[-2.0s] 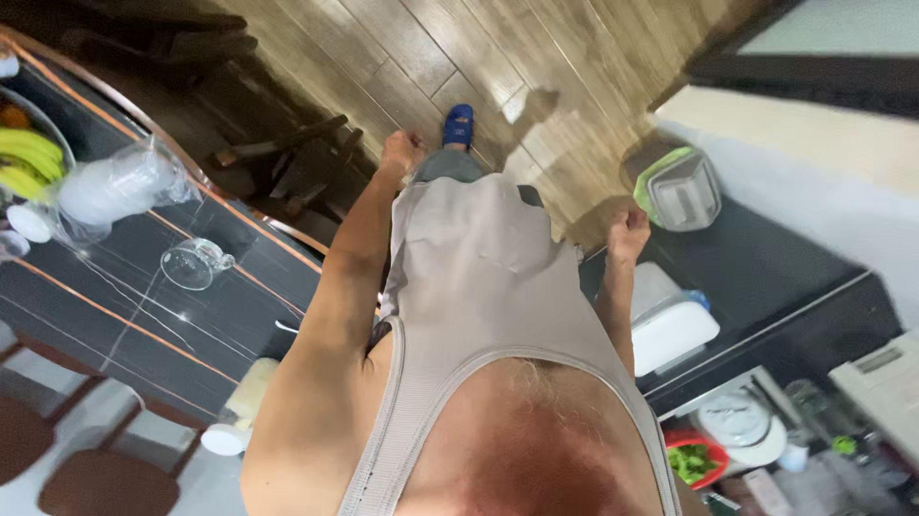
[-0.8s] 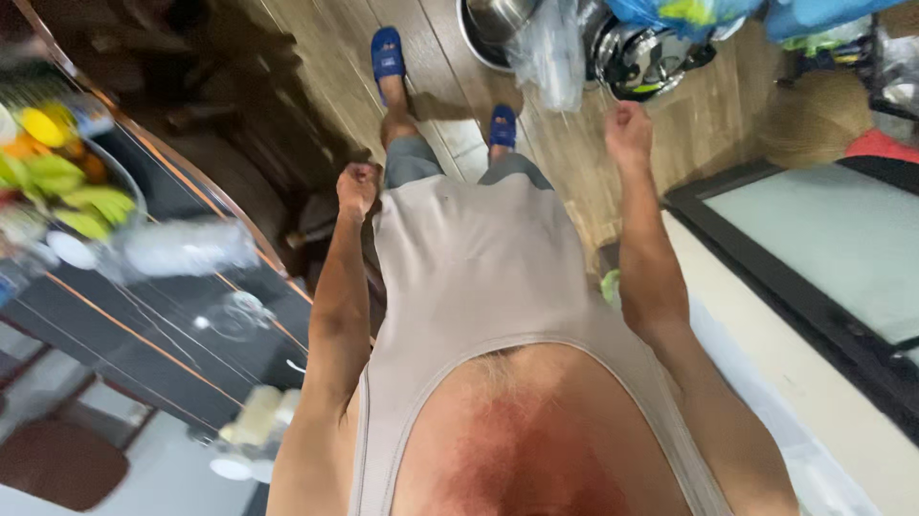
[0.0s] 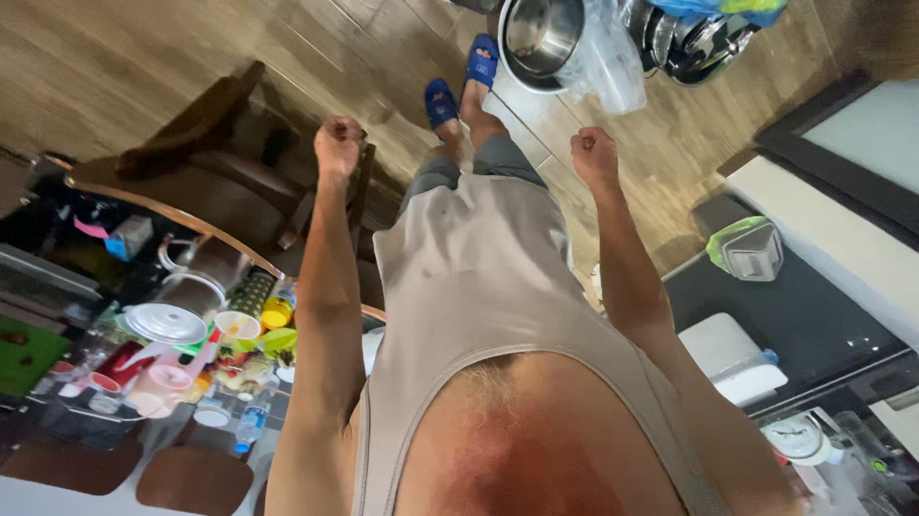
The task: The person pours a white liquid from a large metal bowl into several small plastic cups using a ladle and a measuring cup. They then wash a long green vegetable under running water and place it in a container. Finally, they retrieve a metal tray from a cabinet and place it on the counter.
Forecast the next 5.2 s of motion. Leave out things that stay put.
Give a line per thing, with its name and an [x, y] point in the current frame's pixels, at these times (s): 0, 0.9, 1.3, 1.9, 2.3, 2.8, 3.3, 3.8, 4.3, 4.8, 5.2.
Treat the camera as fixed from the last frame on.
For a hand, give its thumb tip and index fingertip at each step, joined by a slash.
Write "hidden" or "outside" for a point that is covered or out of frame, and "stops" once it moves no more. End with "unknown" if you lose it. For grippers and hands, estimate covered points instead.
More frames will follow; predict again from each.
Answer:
rectangular stainless steel tray: hidden hidden outside outside outside [490, 13] [581, 59] [629, 224] [604, 389] [579, 457] [552, 449]
left hand: [355, 124]/[355, 120] [402, 38]/[397, 37] [421, 48]/[417, 48] [410, 71]/[408, 70] [411, 70]/[408, 74] [464, 54]/[455, 63] [497, 94]/[517, 60] [552, 196]/[585, 178] [569, 336]/[587, 333] [578, 411]/[585, 409] [573, 431]/[573, 427]
right hand: [572, 133]/[576, 133] [524, 47]/[529, 47] [494, 51]/[499, 53] [454, 21]/outside [448, 31]/[451, 6] [456, 79]/[462, 64] [597, 123]/[623, 116] [601, 269]/[615, 273] [573, 408]/[574, 409] [540, 460]/[536, 460] [515, 430]/[513, 427]

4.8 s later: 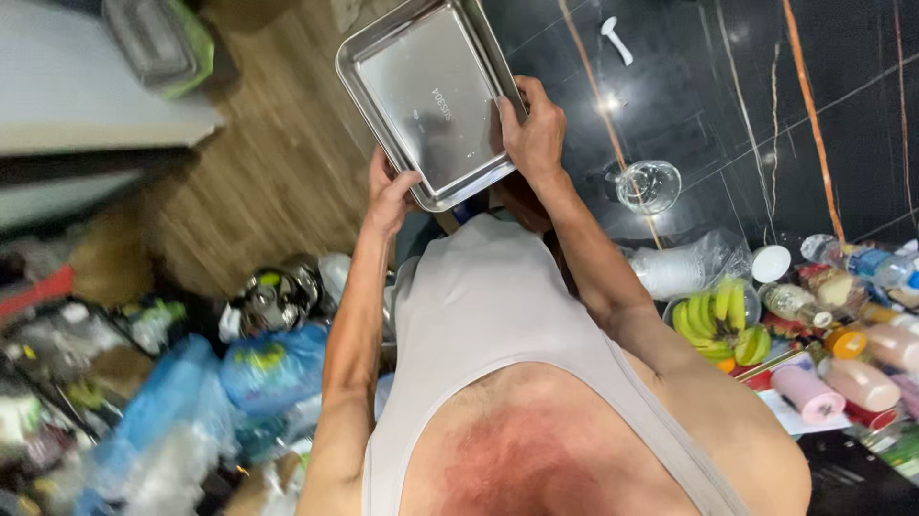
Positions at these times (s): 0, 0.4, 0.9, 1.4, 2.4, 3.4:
rectangular stainless steel tray: [431, 100] outside outside outside outside outside
left hand: [416, 175]/[405, 136] [433, 25]/outside outside outside outside outside
right hand: [506, 96]/[514, 85] [542, 34]/[544, 38] [547, 51]/[545, 59] [544, 56]/[561, 44] [554, 63]/[573, 58] outside

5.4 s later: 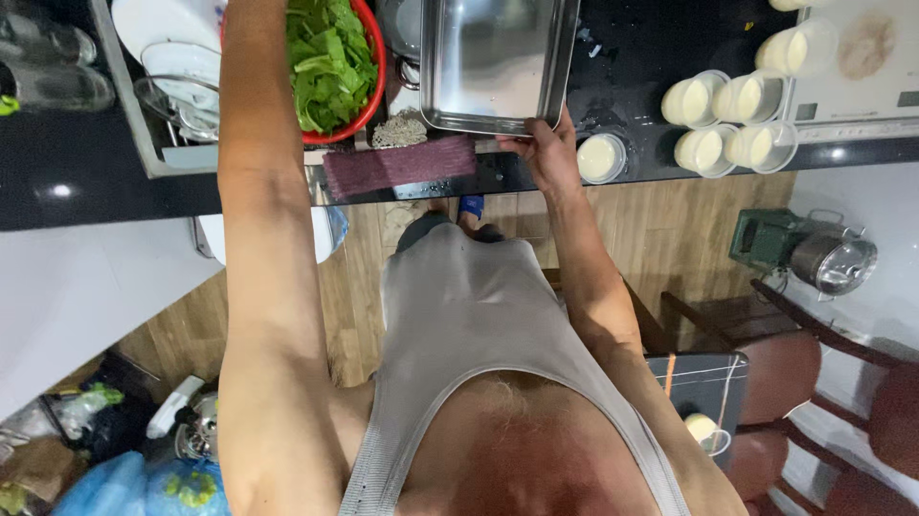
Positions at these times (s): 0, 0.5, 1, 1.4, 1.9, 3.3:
right hand: [530, 122]/[529, 94] [533, 112]/[532, 84] [539, 108]/[535, 83] [538, 106]/[535, 83] [558, 71]/[538, 73] [560, 44]/[538, 83]

